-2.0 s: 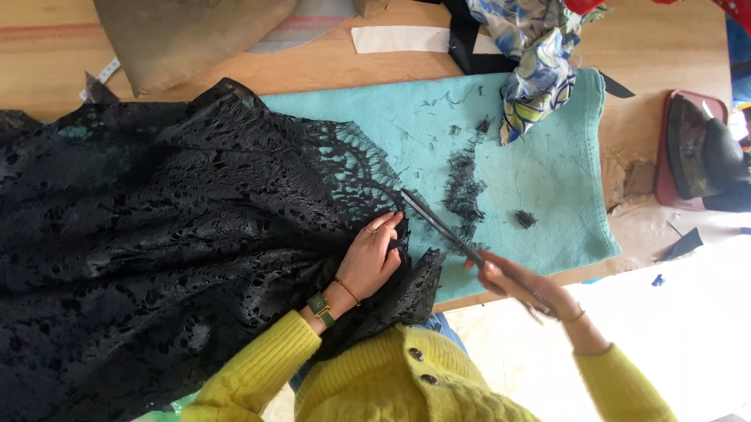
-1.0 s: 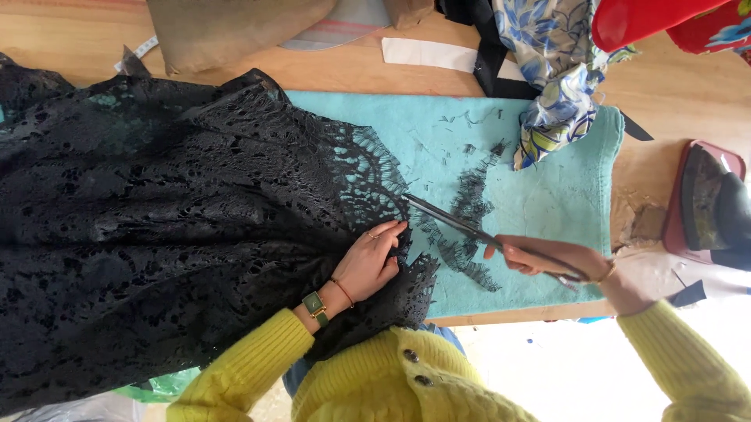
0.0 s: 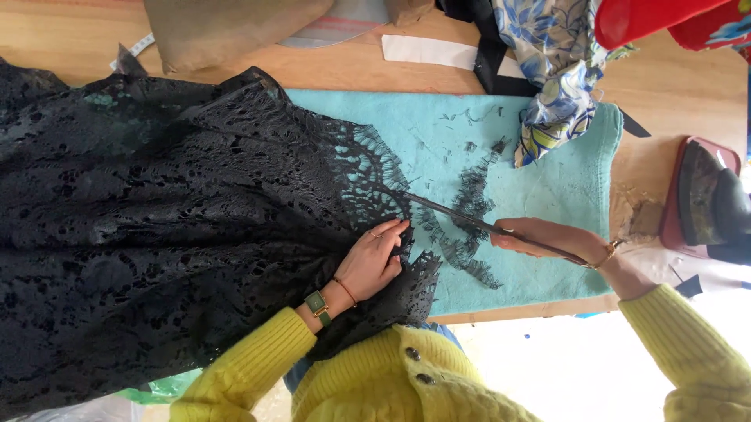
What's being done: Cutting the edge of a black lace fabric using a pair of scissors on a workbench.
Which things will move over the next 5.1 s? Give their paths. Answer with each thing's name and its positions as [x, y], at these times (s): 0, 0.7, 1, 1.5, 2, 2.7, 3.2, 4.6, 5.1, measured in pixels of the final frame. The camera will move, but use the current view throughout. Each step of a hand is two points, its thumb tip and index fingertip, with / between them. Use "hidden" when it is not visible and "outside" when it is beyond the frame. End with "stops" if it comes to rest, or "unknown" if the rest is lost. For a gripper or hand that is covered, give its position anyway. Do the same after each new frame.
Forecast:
large metal scissors: [490, 229] [485, 226] [485, 225] [477, 225] [450, 258] [394, 263] [381, 254] [413, 240] [421, 238]
black lace fabric: [202, 232] [201, 233] [198, 233] [199, 235] [189, 235] [167, 228] [161, 212] [169, 204] [171, 214]
left hand: [395, 257]/[398, 247] [394, 257]/[395, 249] [394, 256]/[395, 249] [393, 257]/[397, 246] [346, 236]/[343, 225] [321, 223]/[332, 222] [316, 221]/[328, 219] [316, 221]/[329, 218] [343, 205]/[338, 204]
right hand: [495, 233]/[486, 242] [486, 230]/[481, 242] [489, 232]/[479, 242] [479, 229]/[486, 244] [476, 266]/[442, 277] [390, 265]/[393, 252] [373, 253]/[369, 245] [418, 236]/[411, 258] [419, 239]/[416, 254]

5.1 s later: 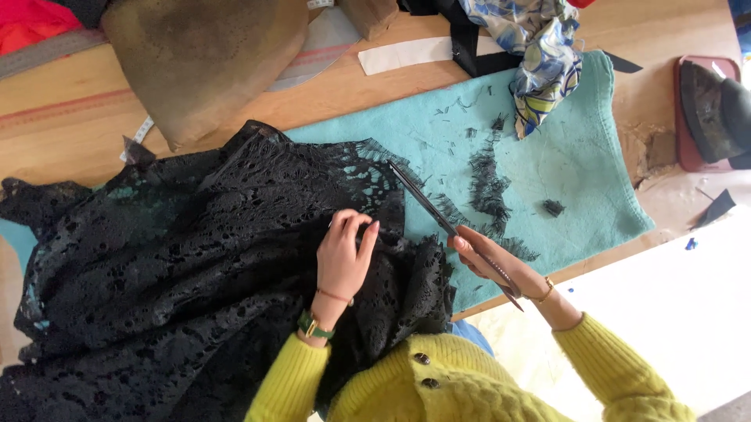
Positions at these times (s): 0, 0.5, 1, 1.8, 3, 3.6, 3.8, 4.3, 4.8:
large metal scissors: [452, 232] [546, 188] [550, 165] [559, 177] [559, 177] [559, 177] [556, 174] [573, 221] [528, 276]
black lace fabric: [223, 279] [223, 300] [219, 314] [174, 366] [250, 286] [252, 282] [253, 279] [258, 289] [272, 291]
left hand: [373, 225]/[368, 224] [295, 173]/[281, 140] [252, 169]/[231, 156] [205, 242]/[203, 235] [419, 229]/[406, 201] [428, 253]/[430, 242] [426, 258]/[439, 233] [428, 262]/[436, 237] [431, 257]/[435, 244]
right hand: [452, 236]/[452, 250] [540, 220]/[555, 203] [525, 192]/[537, 170] [403, 252]/[408, 246] [435, 220]/[435, 198] [524, 212]/[533, 193] [557, 230]/[570, 205] [573, 258]/[578, 227] [564, 293]/[529, 276]

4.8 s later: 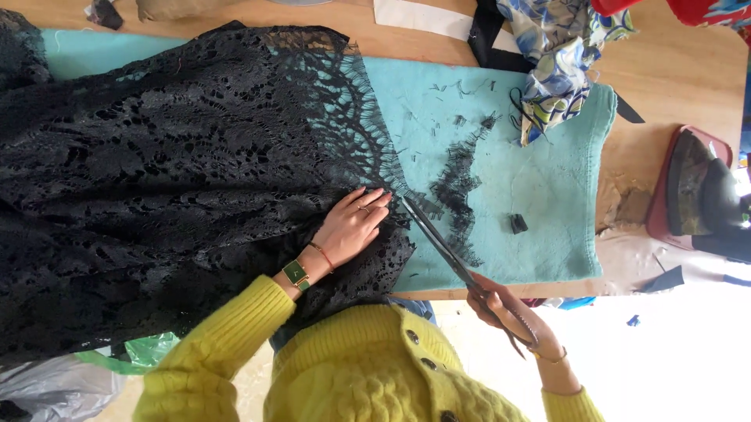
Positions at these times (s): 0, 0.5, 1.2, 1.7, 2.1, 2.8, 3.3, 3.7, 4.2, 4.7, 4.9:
large metal scissors: [465, 275] [466, 264] [461, 261] [455, 256] [458, 249] [457, 238] [431, 256] [399, 261] [374, 251] [354, 231] [354, 233]
black lace fabric: [197, 199] [197, 198] [198, 194] [196, 193] [196, 193] [196, 194] [189, 197] [174, 194] [166, 170] [160, 146] [161, 141]
left hand: [377, 226]/[384, 213] [377, 225]/[386, 212] [381, 225]/[384, 210] [382, 227]/[385, 208] [381, 229]/[384, 210] [381, 229]/[382, 212] [366, 199]/[361, 196] [348, 186]/[345, 182] [341, 186]/[342, 173] [341, 174]/[320, 158] [343, 169]/[321, 153]
right hand: [490, 298]/[466, 277] [474, 285]/[455, 259] [468, 275]/[449, 268] [470, 267]/[444, 273] [465, 262]/[446, 256] [466, 246]/[450, 239] [455, 257]/[429, 283] [407, 284]/[400, 308] [368, 263]/[375, 259] [337, 242]/[347, 240] [340, 228]/[352, 229]

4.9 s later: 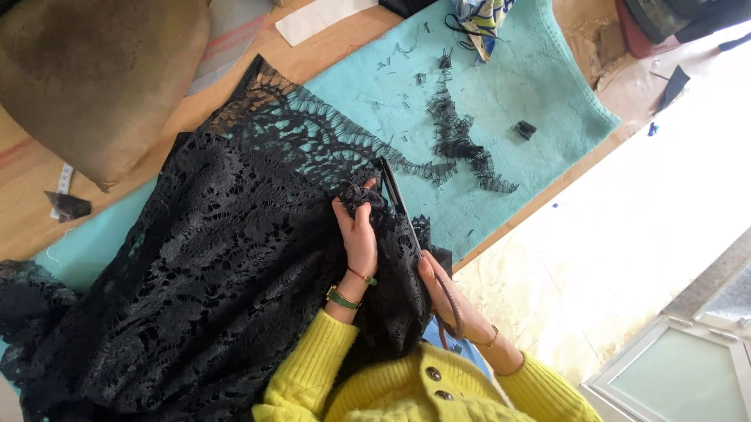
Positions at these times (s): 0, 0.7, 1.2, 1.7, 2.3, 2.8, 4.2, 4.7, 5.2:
large metal scissors: [415, 243] [427, 242] [431, 227] [438, 227] [434, 219] [459, 190] [464, 139] [455, 139] [457, 137]
black lace fabric: [211, 281] [208, 282] [212, 282] [215, 285] [215, 283] [213, 299] [233, 315] stops
left hand: [366, 195]/[333, 193] [367, 202]/[341, 190] [363, 203]/[337, 196] [364, 206]/[344, 193] [364, 205]/[353, 189] [373, 209]/[370, 194] stops
right hand: [410, 250]/[409, 239] [444, 255]/[431, 260] [444, 232]/[428, 237] [449, 229]/[438, 247] [442, 222]/[435, 241] [477, 190]/[465, 210] [475, 140]/[475, 158] [463, 135]/[467, 159] [464, 135]/[448, 148]

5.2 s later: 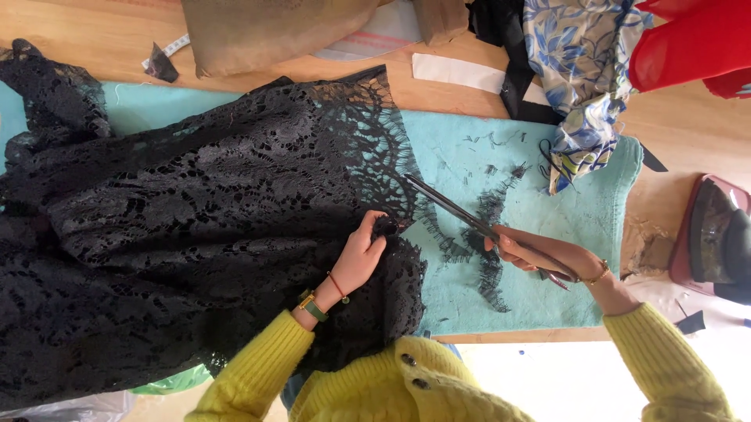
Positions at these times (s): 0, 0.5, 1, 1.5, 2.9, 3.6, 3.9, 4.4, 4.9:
large metal scissors: [489, 233] [477, 230] [472, 243] [453, 278] [421, 301] [387, 294] [380, 300] [374, 282] [373, 274]
black lace fabric: [211, 240] [209, 242] [209, 243] [207, 242] [202, 225] [215, 195] [214, 189] [217, 187] [221, 182]
left hand: [379, 240]/[387, 227] [377, 241]/[387, 228] [364, 221]/[369, 202] [387, 211]/[378, 179] [394, 220]/[406, 203] [386, 213]/[384, 209] stops
right hand: [497, 235]/[476, 237] [484, 234]/[467, 237] [481, 243]/[468, 267] [479, 282]/[444, 303] [433, 325]/[398, 316] [388, 333]/[364, 300] [378, 319]/[368, 306] [367, 292]/[362, 287] [362, 286]/[354, 285]

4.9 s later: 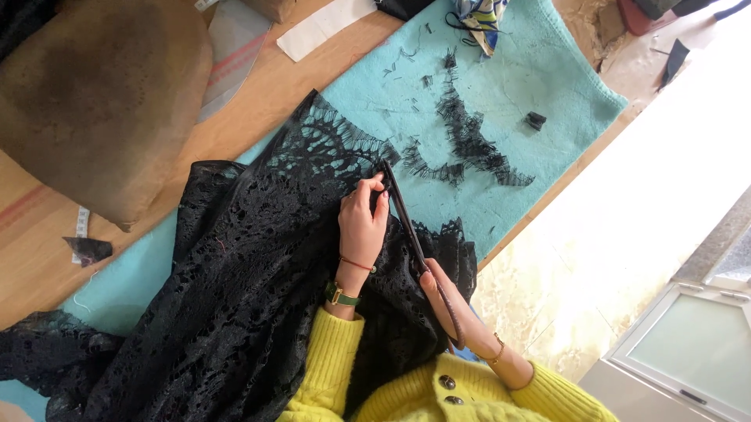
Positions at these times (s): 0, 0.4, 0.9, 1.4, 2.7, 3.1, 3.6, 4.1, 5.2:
large metal scissors: [420, 256] [418, 257] [419, 257] [421, 253] [444, 241] [448, 238] [455, 224] [470, 206] [472, 173]
black lace fabric: [241, 299] [240, 297] [241, 296] [243, 294] [242, 300] [243, 302] [245, 314] [247, 328] [257, 337]
right hand: [423, 275]/[412, 275] [422, 276]/[412, 277] [423, 276]/[426, 259] [423, 269]/[416, 276] [454, 242]/[444, 262] [456, 241]/[445, 262] [463, 225]/[455, 247] [478, 206]/[475, 222] [480, 176]/[489, 188]

